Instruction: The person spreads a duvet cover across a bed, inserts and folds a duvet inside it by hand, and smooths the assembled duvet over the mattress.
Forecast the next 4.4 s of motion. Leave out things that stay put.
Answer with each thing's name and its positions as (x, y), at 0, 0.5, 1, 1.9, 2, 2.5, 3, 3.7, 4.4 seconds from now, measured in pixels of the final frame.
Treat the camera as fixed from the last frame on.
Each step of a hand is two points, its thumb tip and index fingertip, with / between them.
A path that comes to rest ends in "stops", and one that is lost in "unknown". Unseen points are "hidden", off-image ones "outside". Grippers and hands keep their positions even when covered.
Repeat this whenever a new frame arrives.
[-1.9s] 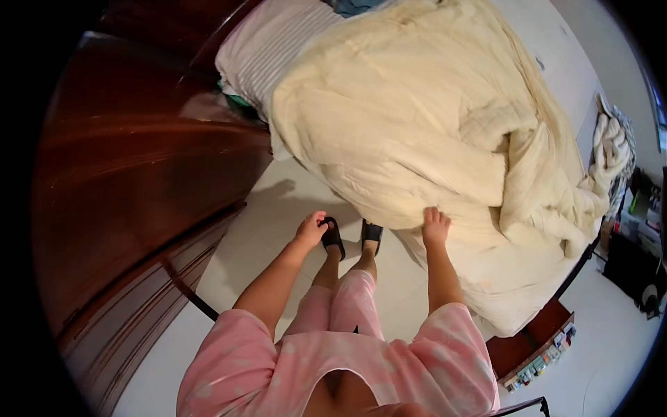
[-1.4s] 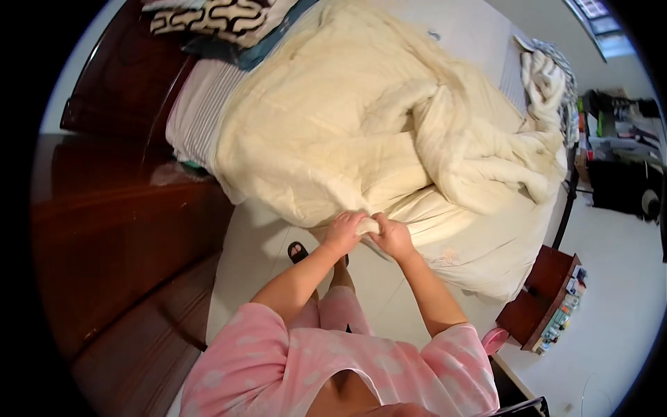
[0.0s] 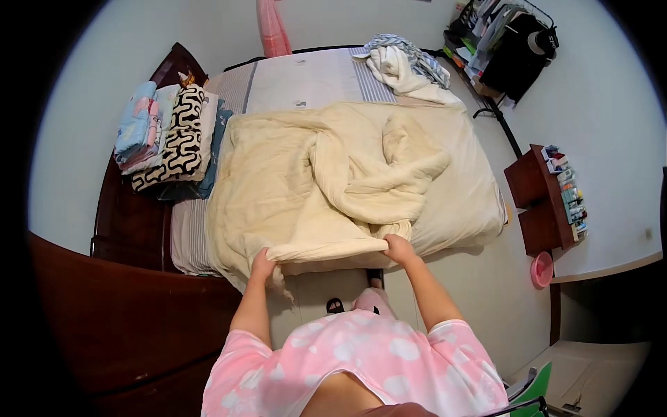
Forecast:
cream duvet: (328, 188) (350, 169) (345, 156) (350, 128) (352, 129) (343, 122) (340, 130) (320, 135) (329, 135)
left hand: (277, 257)/(272, 250) (325, 223)/(318, 215) (353, 212)/(347, 208) (360, 108)/(363, 107) (358, 109)/(359, 107) (398, 108)/(392, 99) (335, 142)/(325, 134) (336, 159)/(328, 152) (343, 153)/(335, 146)
right hand: (383, 250)/(385, 241) (419, 216)/(418, 209) (424, 195)/(421, 192) (411, 167)/(414, 161) (418, 164)/(421, 164) (474, 125)/(479, 126) (394, 121)/(394, 120) (344, 113)/(345, 109) (356, 116)/(355, 106)

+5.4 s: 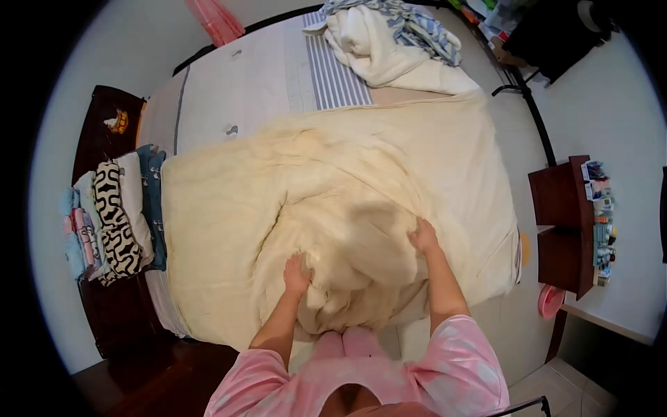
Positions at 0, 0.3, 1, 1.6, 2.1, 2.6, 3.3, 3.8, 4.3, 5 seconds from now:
cream duvet: (307, 229) (315, 263) (346, 284) (366, 239) (349, 243) (391, 321) (414, 340) (452, 334) (474, 340) (471, 251)
left hand: (309, 270)/(300, 252) (325, 296)/(316, 274) (371, 333)/(367, 313) (402, 312)/(392, 297) (379, 304)/(376, 296) (392, 409)/(388, 405) (517, 346)/(504, 346) (577, 282)/(566, 295) (567, 270)/(562, 266) (532, 224)/(524, 237)
right hand: (409, 234)/(421, 218) (425, 289)/(439, 272) (444, 315)/(451, 299) (473, 247)/(484, 239) (474, 249)/(478, 242) (540, 226)/(528, 228) (561, 241)/(561, 240) (569, 247)/(567, 249) (585, 260)/(581, 265) (566, 161)/(558, 157)

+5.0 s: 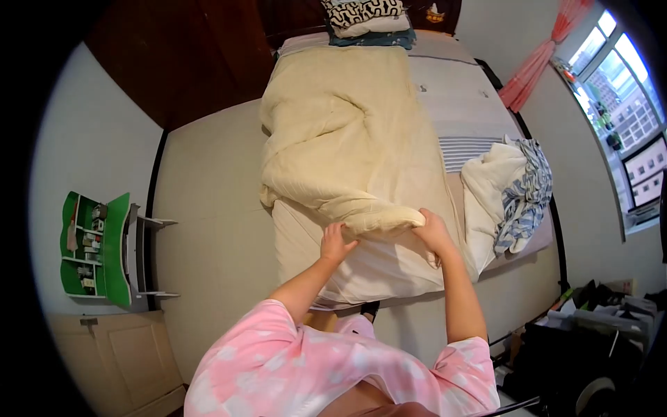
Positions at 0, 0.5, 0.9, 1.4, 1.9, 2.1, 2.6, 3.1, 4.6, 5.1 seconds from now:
cream duvet: (344, 141) (369, 138) (357, 152) (363, 198) (381, 198) (389, 185) (374, 172) (358, 184) (363, 162) (358, 153)
left hand: (352, 241)/(342, 223) (334, 210)/(327, 205) (309, 262)/(308, 251) (381, 313)/(381, 304) (368, 321)/(371, 312) (371, 293)/(371, 282) (378, 249)/(376, 241) (379, 251)/(376, 243) (373, 168)/(366, 159) (372, 169)/(366, 160)
right hand: (414, 228)/(416, 222) (455, 232)/(450, 222) (440, 245)/(436, 238) (499, 281)/(494, 277) (463, 293)/(462, 291) (454, 296)/(450, 286) (433, 193)/(432, 195) (407, 155)/(406, 158) (414, 129)/(420, 123) (411, 120)/(421, 111)

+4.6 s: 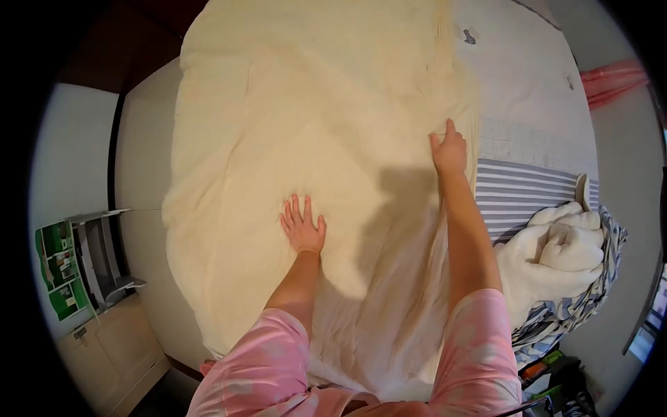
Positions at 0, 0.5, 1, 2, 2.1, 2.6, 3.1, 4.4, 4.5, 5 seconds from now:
cream duvet: (318, 177) (314, 150) (317, 152) (330, 164) (328, 169) (325, 244) (322, 324) (309, 357) (307, 358) (316, 383)
left hand: (320, 217)/(308, 197) (320, 217)/(308, 197) (319, 218)/(308, 198) (319, 217)/(308, 197) (319, 217)/(308, 197) (320, 217)/(308, 199) (297, 374)/(299, 365) (260, 397)/(260, 394) (259, 398)/(259, 394) outside/(290, 413)
right hand: (432, 136)/(449, 122) (429, 108)/(458, 92) (451, 167)/(469, 160) (440, 234)/(449, 227) (429, 261)/(437, 255) (426, 290)/(434, 290) (401, 371)/(413, 366) (380, 371)/(395, 366) (390, 373)/(405, 367) (445, 382)/(456, 376)

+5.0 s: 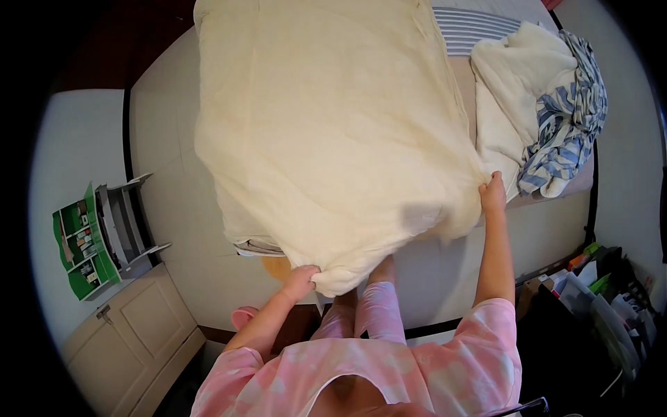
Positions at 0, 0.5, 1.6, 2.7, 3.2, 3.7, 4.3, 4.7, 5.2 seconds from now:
cream duvet: (333, 130) (333, 133) (270, 96) (232, 91) (161, 170) (294, 63) stops
left hand: (313, 282)/(317, 274) (329, 267)/(334, 258) (315, 215)/(291, 198) (250, 283)/(246, 270) (180, 286)/(177, 274) (194, 298)/(191, 286) (149, 242)/(152, 231) (143, 234)/(145, 224) (141, 203)/(145, 193)
right hand: (484, 184)/(491, 173) (432, 208)/(432, 190) (362, 212)/(358, 198) (342, 232)/(328, 217) (245, 290)/(237, 276) (231, 302)/(229, 293) (184, 280)/(184, 272) (176, 257)/(175, 248) (194, 203)/(198, 177)

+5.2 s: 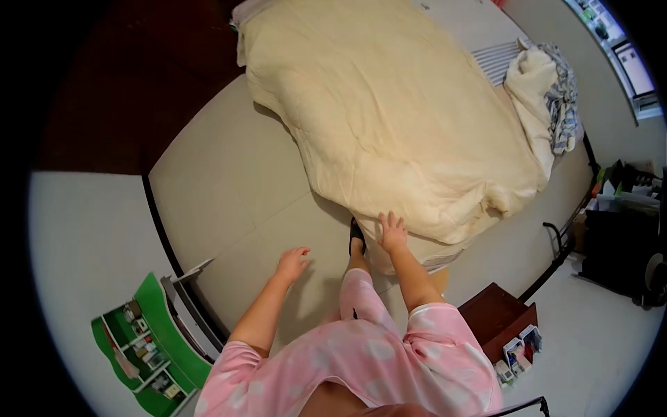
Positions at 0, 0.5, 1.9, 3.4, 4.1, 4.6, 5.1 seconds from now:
cream duvet: (391, 115) (385, 116) (397, 125) (402, 149) (407, 129) (407, 129) (412, 137)
left hand: (306, 263)/(308, 250) (345, 216)/(354, 204) (386, 162)/(400, 154) (323, 293)/(340, 286) (366, 251)/(386, 235) (408, 217)/(424, 204) (406, 215)/(419, 204)
right hand: (381, 241)/(383, 213) (398, 177)/(398, 170) (409, 205)/(415, 209) (365, 295)/(375, 295) (413, 290)/(415, 287) (469, 245)/(467, 244) (483, 225)/(479, 225)

